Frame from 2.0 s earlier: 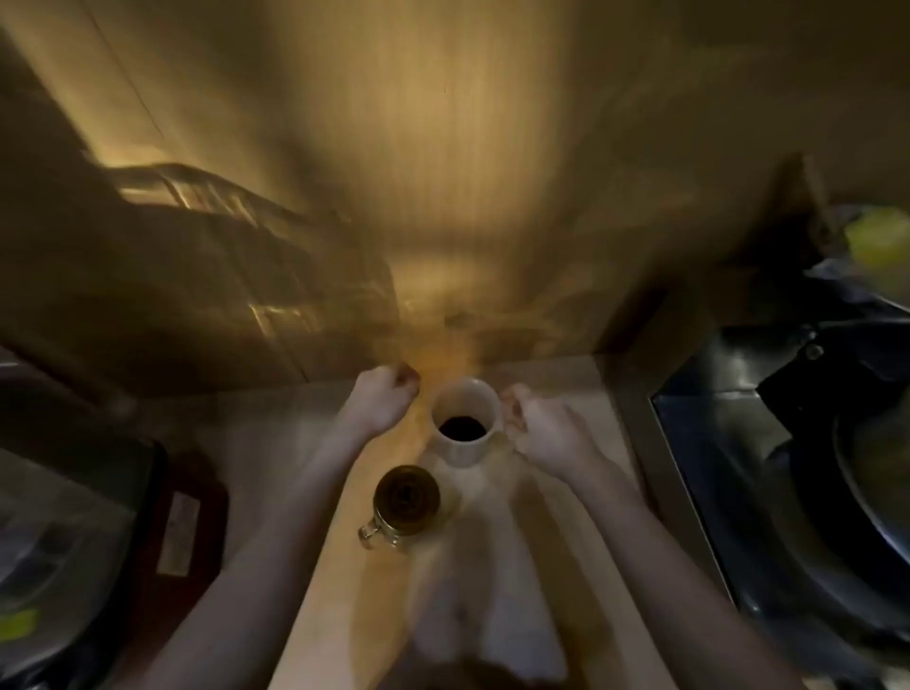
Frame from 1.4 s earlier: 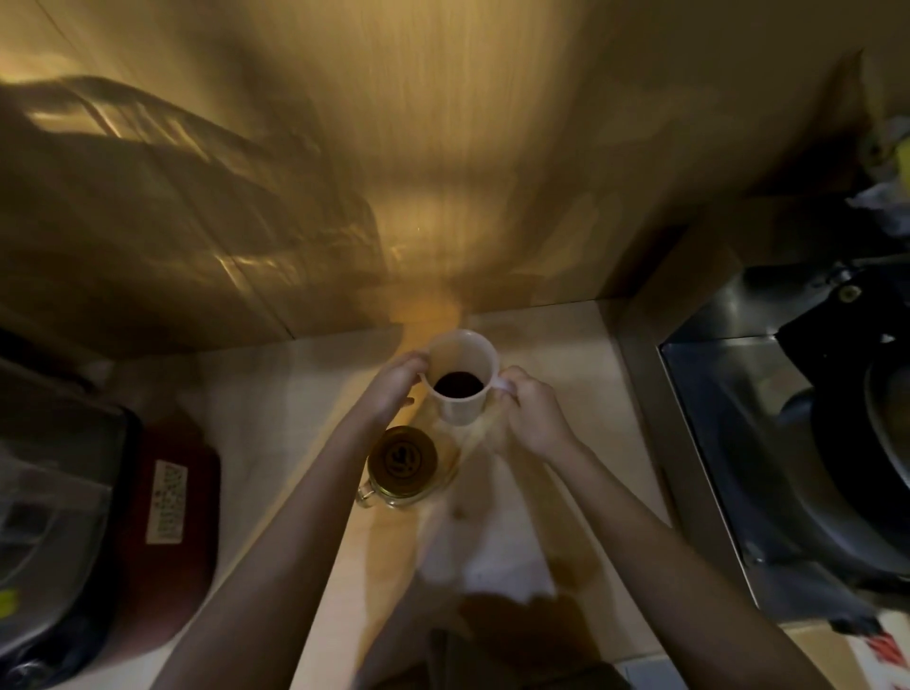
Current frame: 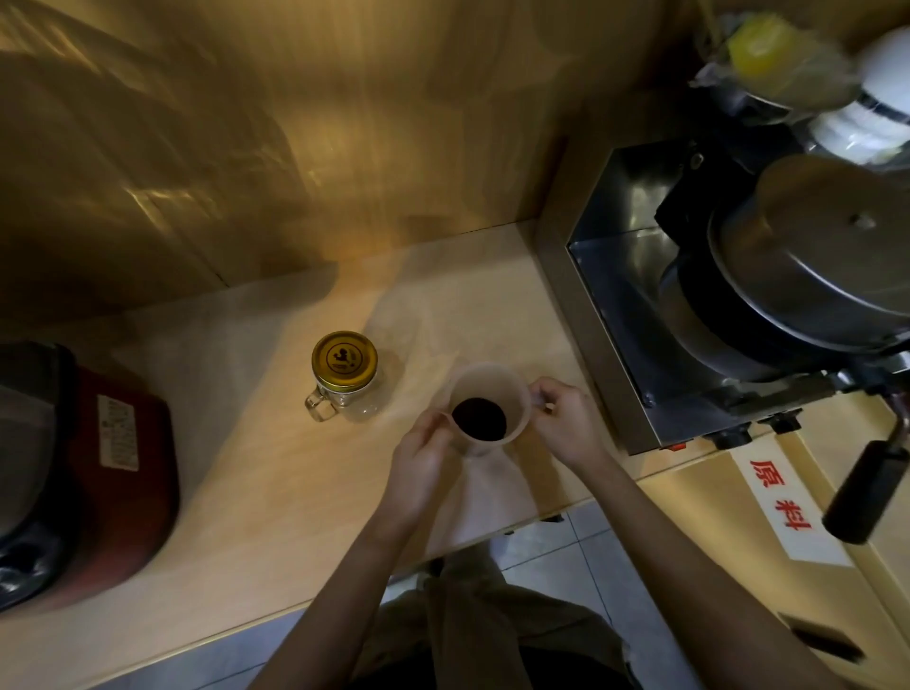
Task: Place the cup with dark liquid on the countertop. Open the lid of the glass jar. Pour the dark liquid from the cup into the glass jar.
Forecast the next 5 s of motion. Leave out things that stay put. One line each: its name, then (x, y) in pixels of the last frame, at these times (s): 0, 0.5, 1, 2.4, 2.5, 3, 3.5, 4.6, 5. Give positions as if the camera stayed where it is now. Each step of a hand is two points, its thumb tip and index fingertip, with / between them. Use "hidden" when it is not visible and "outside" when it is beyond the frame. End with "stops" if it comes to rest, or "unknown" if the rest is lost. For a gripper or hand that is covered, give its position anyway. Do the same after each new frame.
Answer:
translucent plastic measuring cup: (486, 410) (484, 418) (483, 422) (483, 422) (483, 422) (483, 422) (483, 422) (463, 390) (448, 304)
gold metal jar lid: (344, 360) (344, 360) (344, 360) (401, 351) (403, 354) (408, 358) stops
left hand: (455, 421)/(471, 411) (452, 428)/(465, 417) (370, 407)/(342, 374) (372, 395)/(315, 356) (373, 395)/(316, 355) (376, 396)/(317, 354) (366, 396)/(303, 356) (321, 406)/(308, 381) (292, 388)/(317, 390)
right hand: (529, 407)/(533, 416) (532, 410)/(518, 410) (408, 350)/(403, 315) (400, 373)/(389, 323) (403, 371)/(390, 320) (416, 382)/(398, 324) (461, 325)/(454, 335) (495, 356)/(496, 370) (484, 285)/(472, 305)

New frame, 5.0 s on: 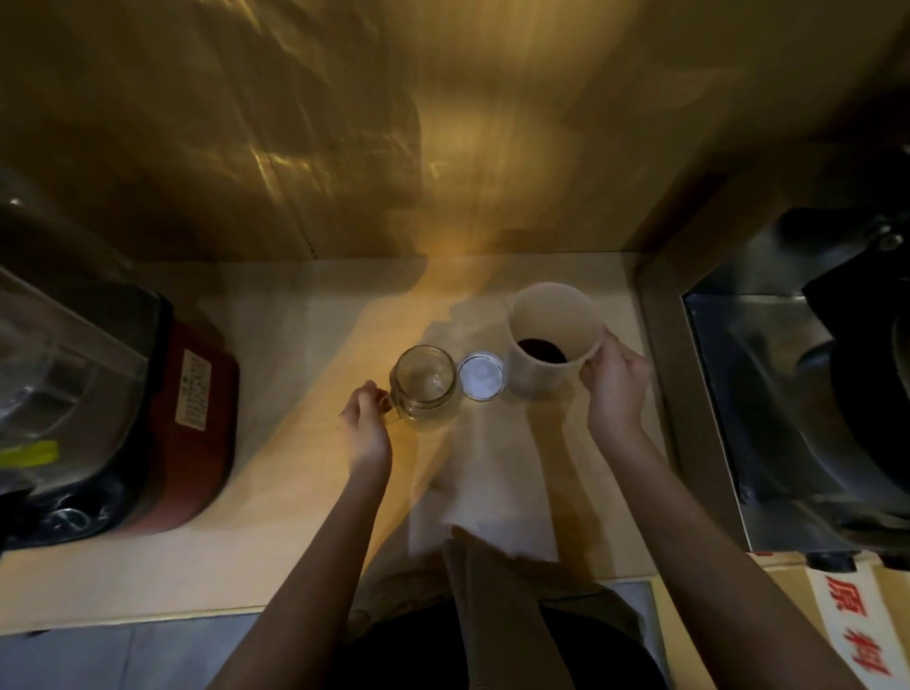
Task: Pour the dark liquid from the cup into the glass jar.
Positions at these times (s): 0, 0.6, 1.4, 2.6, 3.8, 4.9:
translucent plastic measuring cup: (549, 337) (527, 361) (586, 148) (583, 28) (577, 33) (557, 1)
glass jar with handle: (424, 383) (439, 388) (441, 280) (450, 243) (471, 244) (474, 235)
left hand: (366, 384)/(388, 391) (390, 374)/(404, 401) (405, 150)/(397, 240) (387, 107)/(386, 224) (405, 121)/(404, 207) (405, 126)/(405, 199)
right hand: (593, 326)/(578, 348) (568, 336)/(574, 360) (628, 34)/(668, 108) outside outside outside

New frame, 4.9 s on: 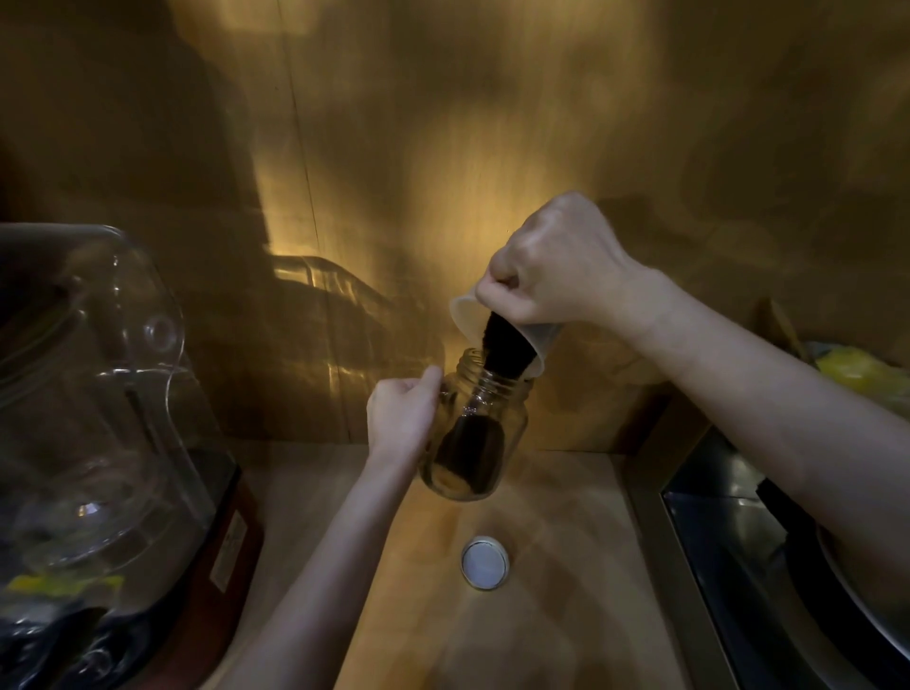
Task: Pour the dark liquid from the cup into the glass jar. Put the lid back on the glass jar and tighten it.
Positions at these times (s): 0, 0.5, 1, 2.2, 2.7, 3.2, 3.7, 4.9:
translucent plastic measuring cup: (512, 327) (507, 325) (509, 314) (509, 285) (508, 287) (514, 359) (518, 466) (476, 477)
glass jar with handle: (475, 428) (474, 426) (475, 426) (475, 424) (474, 426) (458, 465) (437, 547) (442, 597)
left hand: (438, 365)/(434, 405) (435, 368)/(431, 407) (433, 370)/(432, 405) (435, 370)/(435, 400) (432, 372)/(433, 403) (415, 424)/(412, 448) (393, 526)/(402, 545) (388, 572)/(405, 580)
right hand: (489, 262)/(528, 295) (483, 260)/(525, 292) (480, 264)/(525, 294) (472, 273)/(516, 294) (464, 288)/(515, 310) (537, 306)/(567, 340) (550, 447)/(549, 469) (540, 503)/(530, 502)

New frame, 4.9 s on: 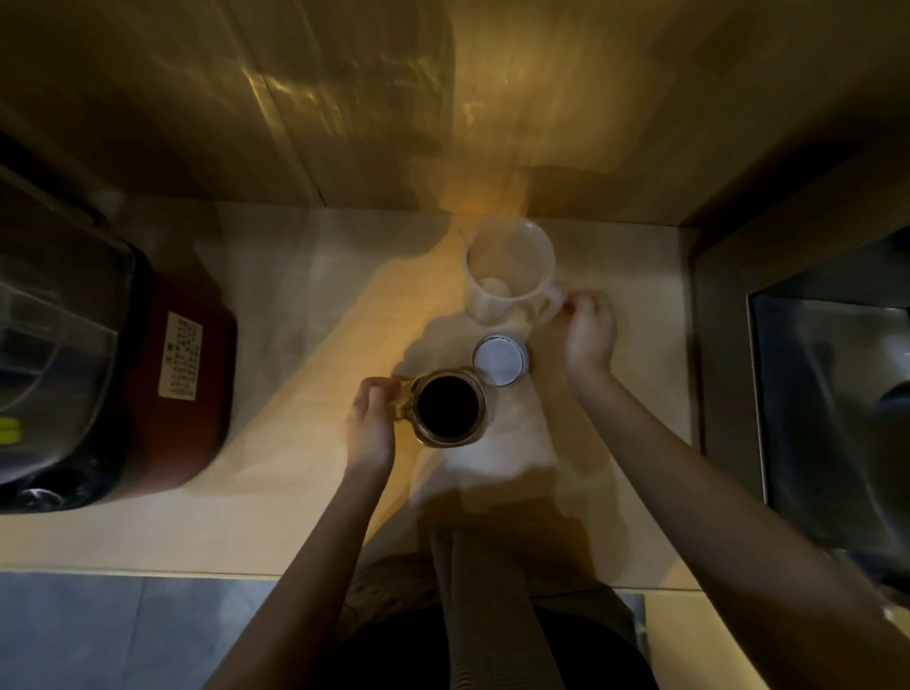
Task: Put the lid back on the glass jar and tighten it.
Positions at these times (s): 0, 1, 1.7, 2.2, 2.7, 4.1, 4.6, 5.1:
glass jar with handle: (448, 407) (445, 410) (428, 417) (429, 412) (429, 411) (433, 409) (432, 408) (436, 415)
gold metal jar lid: (500, 359) (521, 389) (439, 409) (438, 409) (439, 406) (445, 399) stops
left hand: (384, 382)/(405, 388) (470, 455)/(427, 370) (471, 467)/(429, 374) (466, 460)/(425, 375) (468, 459)/(427, 374) (468, 455)/(424, 373) (467, 450)/(424, 374) (472, 461)/(426, 376)
right hand: (579, 301)/(565, 298) (502, 426)/(540, 334) (437, 444)/(406, 359) (416, 436)/(433, 365) (404, 427)/(449, 364) (426, 439)/(455, 355) (412, 429)/(472, 370) (450, 455)/(479, 357)

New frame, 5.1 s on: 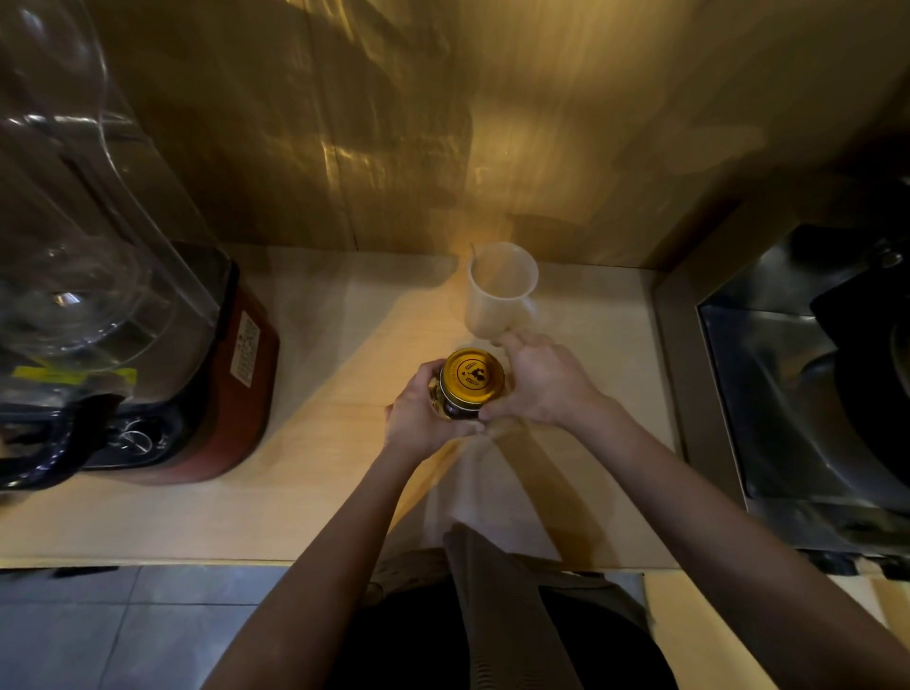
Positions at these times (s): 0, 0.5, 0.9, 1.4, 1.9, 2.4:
right hand: (475, 415)/(494, 342) (461, 410)/(463, 344) (452, 407)/(491, 364) (470, 402)/(473, 349) (478, 417)/(464, 326) (458, 411)/(472, 345)

